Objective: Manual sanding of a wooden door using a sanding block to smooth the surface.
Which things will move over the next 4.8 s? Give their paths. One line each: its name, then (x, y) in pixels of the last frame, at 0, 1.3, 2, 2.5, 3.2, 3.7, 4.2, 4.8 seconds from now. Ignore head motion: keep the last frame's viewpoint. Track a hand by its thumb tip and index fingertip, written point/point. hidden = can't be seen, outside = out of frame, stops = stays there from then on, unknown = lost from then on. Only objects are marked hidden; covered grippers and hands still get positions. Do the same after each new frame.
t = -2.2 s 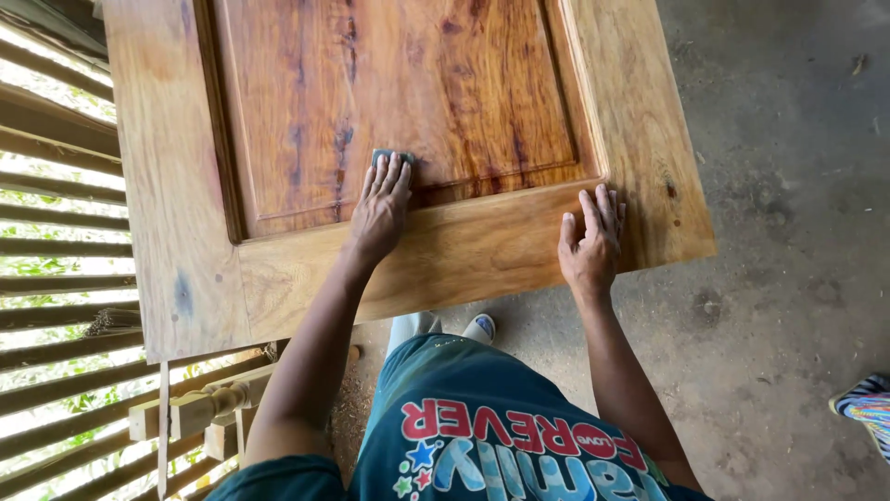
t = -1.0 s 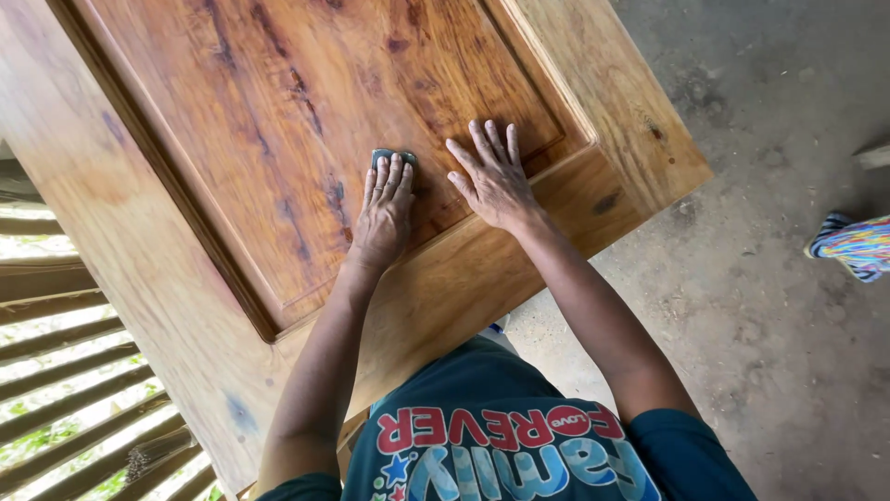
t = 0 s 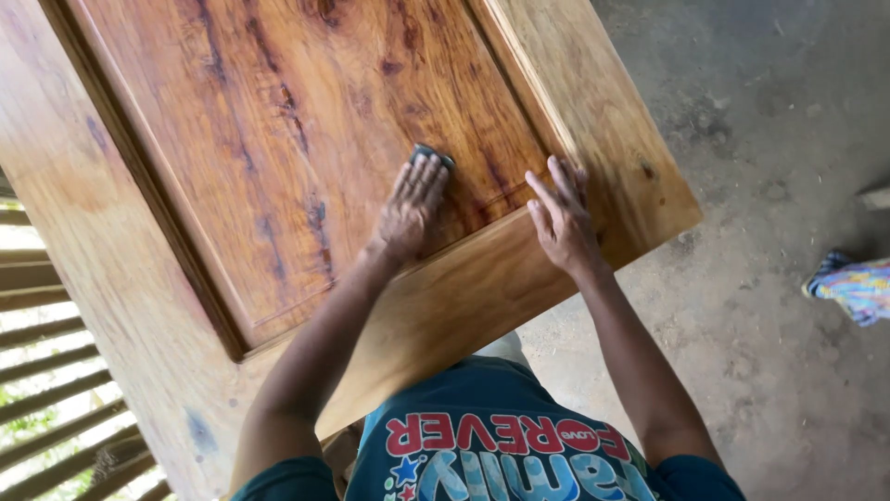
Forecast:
dark sanding block: (431, 161) (417, 196) (449, 160) (459, 180) (419, 102) (439, 139) (446, 158) (429, 106)
left hand: (434, 196)/(443, 161) (425, 226)/(427, 193) (437, 193)/(453, 167) (446, 210)/(464, 179) (419, 138)/(427, 108) (441, 176)/(453, 151) (435, 188)/(457, 169) (418, 133)/(435, 110)
right hand: (531, 203)/(528, 173) (495, 206)/(485, 185) (555, 163)/(550, 150) (554, 163)/(552, 148) (556, 162)/(554, 149) (561, 164)/(560, 150) (561, 163)/(560, 149) (572, 155)/(568, 140)

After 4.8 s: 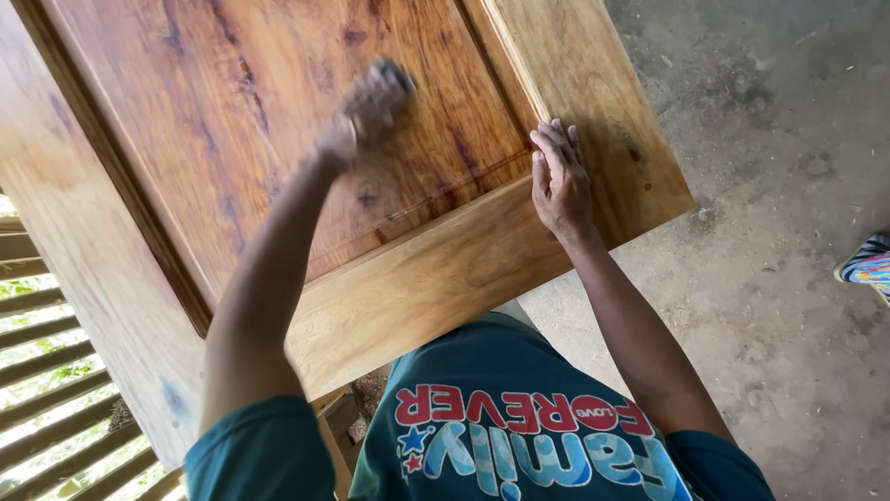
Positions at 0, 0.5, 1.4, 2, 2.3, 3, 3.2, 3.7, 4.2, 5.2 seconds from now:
dark sanding block: (392, 79) (430, 95) (497, 105) (500, 107) (421, 9) outside (480, 139) (414, 22) outside (385, 80)
left hand: (379, 109)/(399, 83) (419, 132)/(438, 107) (466, 131)/(497, 99) (465, 136)/(498, 102) (422, 54)/(431, 28) (417, 31)/outside (437, 155)/(459, 127) (407, 64)/(421, 14) (405, 17)/outside (407, 121)/(392, 73)
right hand: (539, 150)/(536, 131) (542, 150)/(540, 131) (560, 151)/(568, 118) (557, 155)/(563, 121) (536, 162)/(540, 124) (531, 163)/(534, 122) (532, 163)/(534, 127) (531, 160)/(532, 123) (533, 154)/(534, 118) (530, 164)/(532, 124)

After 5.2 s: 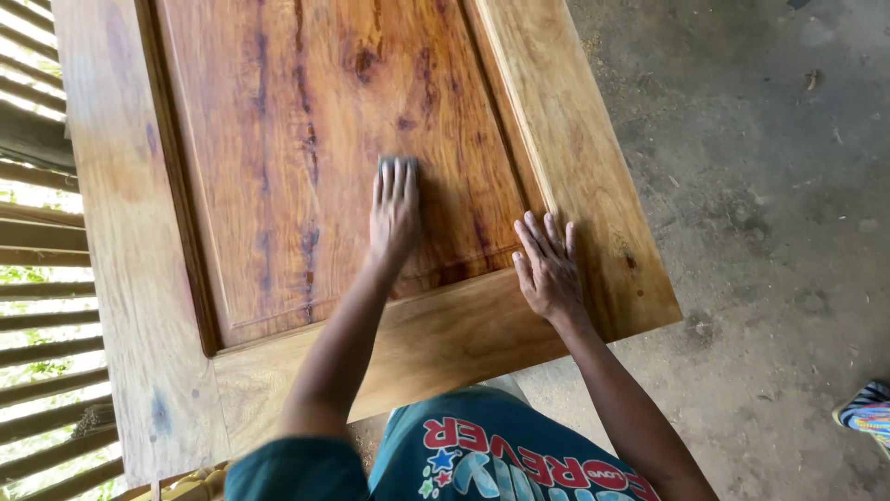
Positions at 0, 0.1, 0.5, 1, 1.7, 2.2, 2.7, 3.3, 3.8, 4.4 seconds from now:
dark sanding block: (398, 167) (386, 117) (379, 234) (382, 235) (420, 216) (333, 207) (218, 389) (275, 488) outside outside
left hand: (412, 202)/(405, 163) (405, 149)/(397, 117) (393, 255)/(387, 222) (394, 261)/(391, 227) (425, 244)/(426, 211) (303, 214)/(325, 194) (194, 418)/(214, 383) outside outside outside
right hand: (515, 254)/(520, 221) (515, 254)/(521, 226) (522, 247)/(524, 244) (530, 249)/(524, 232) (525, 242)/(520, 223) (531, 259)/(539, 217) (703, 193)/(661, 125) outside (558, 369)/(567, 335) (607, 324)/(602, 284)

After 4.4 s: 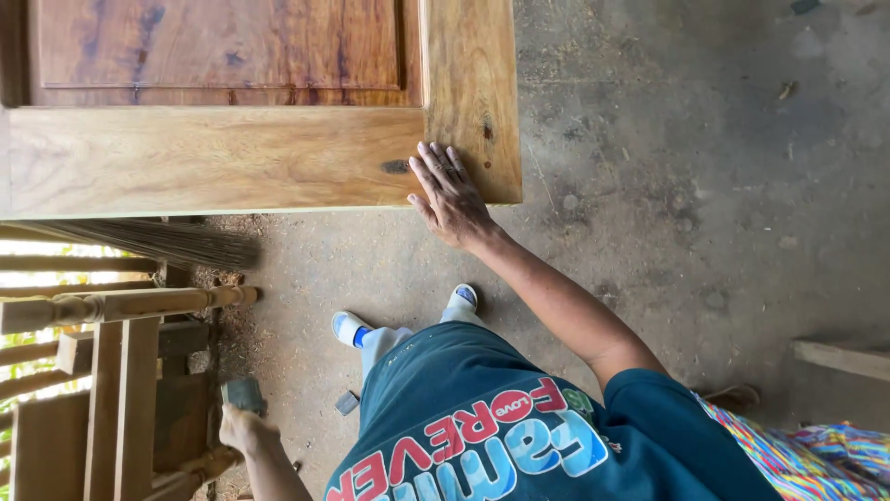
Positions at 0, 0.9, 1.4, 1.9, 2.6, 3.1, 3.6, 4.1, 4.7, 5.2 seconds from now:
dark sanding block: (243, 397) (230, 386) (220, 360) (431, 170) (384, 172) (401, 170) (112, 252) (304, 302) outside (256, 239)
left hand: (222, 399)/(240, 395) (208, 394)/(224, 392) (208, 366)/(217, 354) (423, 204)/(436, 171) (371, 209)/(386, 169) (382, 212)/(397, 168) (133, 259)/(115, 235) (283, 305)/(294, 293) (193, 292)/(213, 278) (224, 246)/(233, 218)
right hand: (410, 197)/(415, 156) (423, 195)/(421, 161) (419, 207)/(416, 171) (459, 225)/(453, 211) (455, 233)/(456, 229) (455, 240)/(456, 233) (579, 316)/(585, 319) (591, 307)/(599, 297) (377, 368)/(379, 358) (596, 369)/(600, 367)

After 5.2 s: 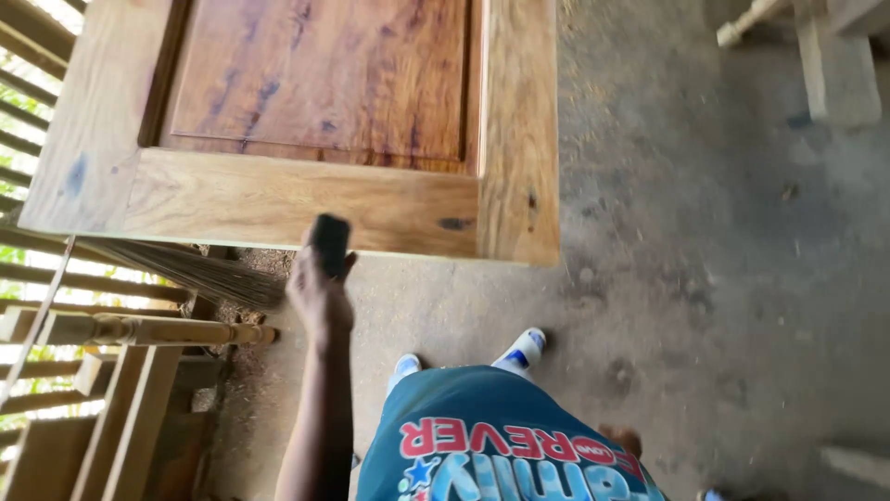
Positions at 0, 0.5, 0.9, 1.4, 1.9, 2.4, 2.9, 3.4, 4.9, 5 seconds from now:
dark sanding block: (330, 244) (479, 150) (501, 116) (479, 36) (420, 102) (408, 171) (407, 172) outside outside outside
left hand: (304, 246)/(312, 224) (481, 161)/(470, 143) (509, 131)/(497, 111) (493, 51)/(478, 35) (439, 112)/(418, 96) (421, 157)/(398, 166) (413, 158)/(393, 171) outside outside outside
right hand: (615, 411)/(618, 410) (709, 352)/(711, 361) (676, 224)/(680, 233) unknown

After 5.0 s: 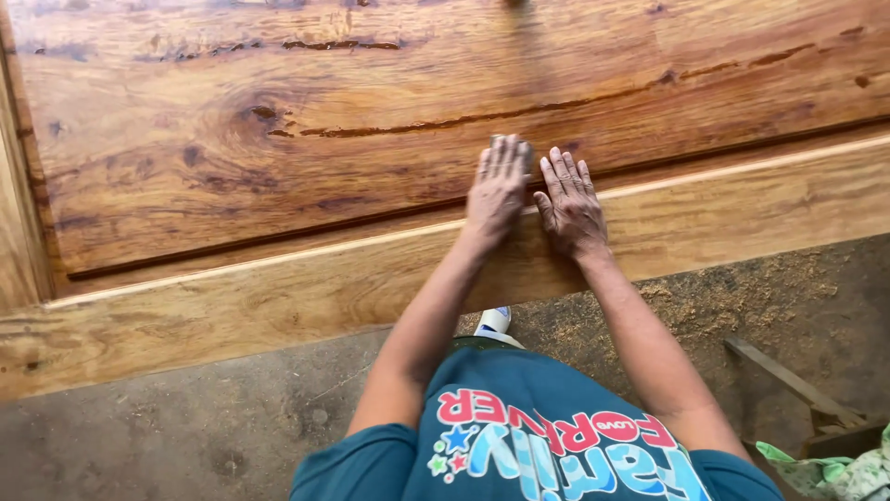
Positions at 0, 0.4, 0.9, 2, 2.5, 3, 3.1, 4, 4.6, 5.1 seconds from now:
dark sanding block: (508, 147) (237, 195) (310, 167) (445, 162) (233, 214) (434, 189) (388, 200) (394, 272) (473, 240) (629, 169)
left hand: (508, 173)/(509, 140) (278, 190)/(264, 179) (338, 175)/(326, 157) (442, 190)/(450, 150) (284, 201)/(260, 190) (425, 214)/(448, 180) (398, 230)/(412, 195) (405, 301)/(412, 266) (473, 275)/(485, 240) (622, 203)/(634, 172)
right hand: (537, 191)/(548, 156) (539, 190)/(552, 153) (548, 190)/(558, 154) (551, 186)/(558, 153) (553, 186)/(560, 151) (653, 195)/(661, 163) (701, 198)/(712, 167) (714, 207)/(741, 180) (711, 203)/(735, 175) (729, 211)/(758, 186)

